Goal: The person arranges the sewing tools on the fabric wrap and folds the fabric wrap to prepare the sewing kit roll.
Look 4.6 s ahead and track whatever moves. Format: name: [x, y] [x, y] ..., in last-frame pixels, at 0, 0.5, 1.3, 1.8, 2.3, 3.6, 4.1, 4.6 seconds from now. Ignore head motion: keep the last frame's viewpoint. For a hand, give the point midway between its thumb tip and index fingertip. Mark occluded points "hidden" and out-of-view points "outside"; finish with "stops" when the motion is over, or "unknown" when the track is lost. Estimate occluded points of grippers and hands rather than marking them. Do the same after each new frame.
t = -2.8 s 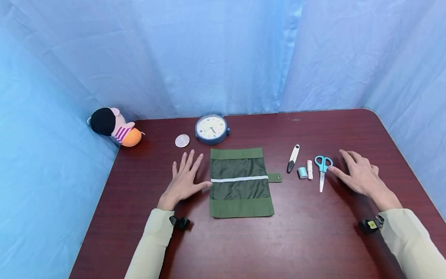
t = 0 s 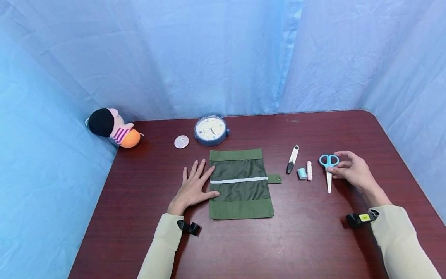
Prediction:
teal-handled scissors: [329, 171] [323, 162] [273, 154] [251, 157] [237, 157] [227, 174] [227, 176] [227, 180]
right hand: [332, 161] [331, 152] [282, 143] [259, 145] [245, 146] [233, 159] [234, 162] [233, 165]

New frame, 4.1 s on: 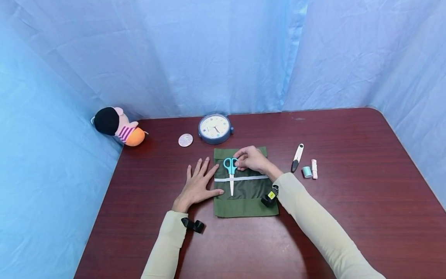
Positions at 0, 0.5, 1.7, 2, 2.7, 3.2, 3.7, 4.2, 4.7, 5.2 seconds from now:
right hand: [238, 161] [237, 164] [238, 168] [237, 169] [237, 172] [237, 168] [249, 158] [272, 150] [297, 152] [309, 161]

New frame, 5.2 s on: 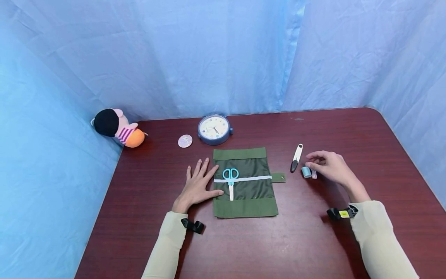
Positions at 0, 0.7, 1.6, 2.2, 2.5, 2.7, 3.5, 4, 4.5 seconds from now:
light blue thread spool: [307, 172] [306, 172] [306, 174] [297, 169] [286, 166] [278, 165] [254, 167] [247, 169] [246, 173]
right hand: [308, 161] [311, 170] [312, 176] [303, 169] [291, 165] [284, 164] [259, 166] [250, 170] [249, 174]

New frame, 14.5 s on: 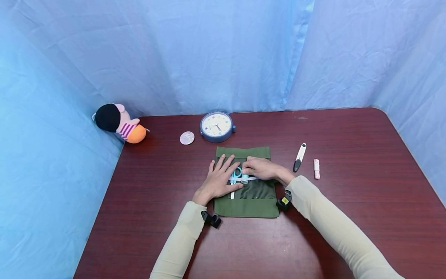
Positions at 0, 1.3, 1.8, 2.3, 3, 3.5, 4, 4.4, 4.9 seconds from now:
right hand: [249, 173] [249, 174] [249, 175] [248, 174] [249, 174] [250, 175] [251, 173] [262, 163] [295, 144]

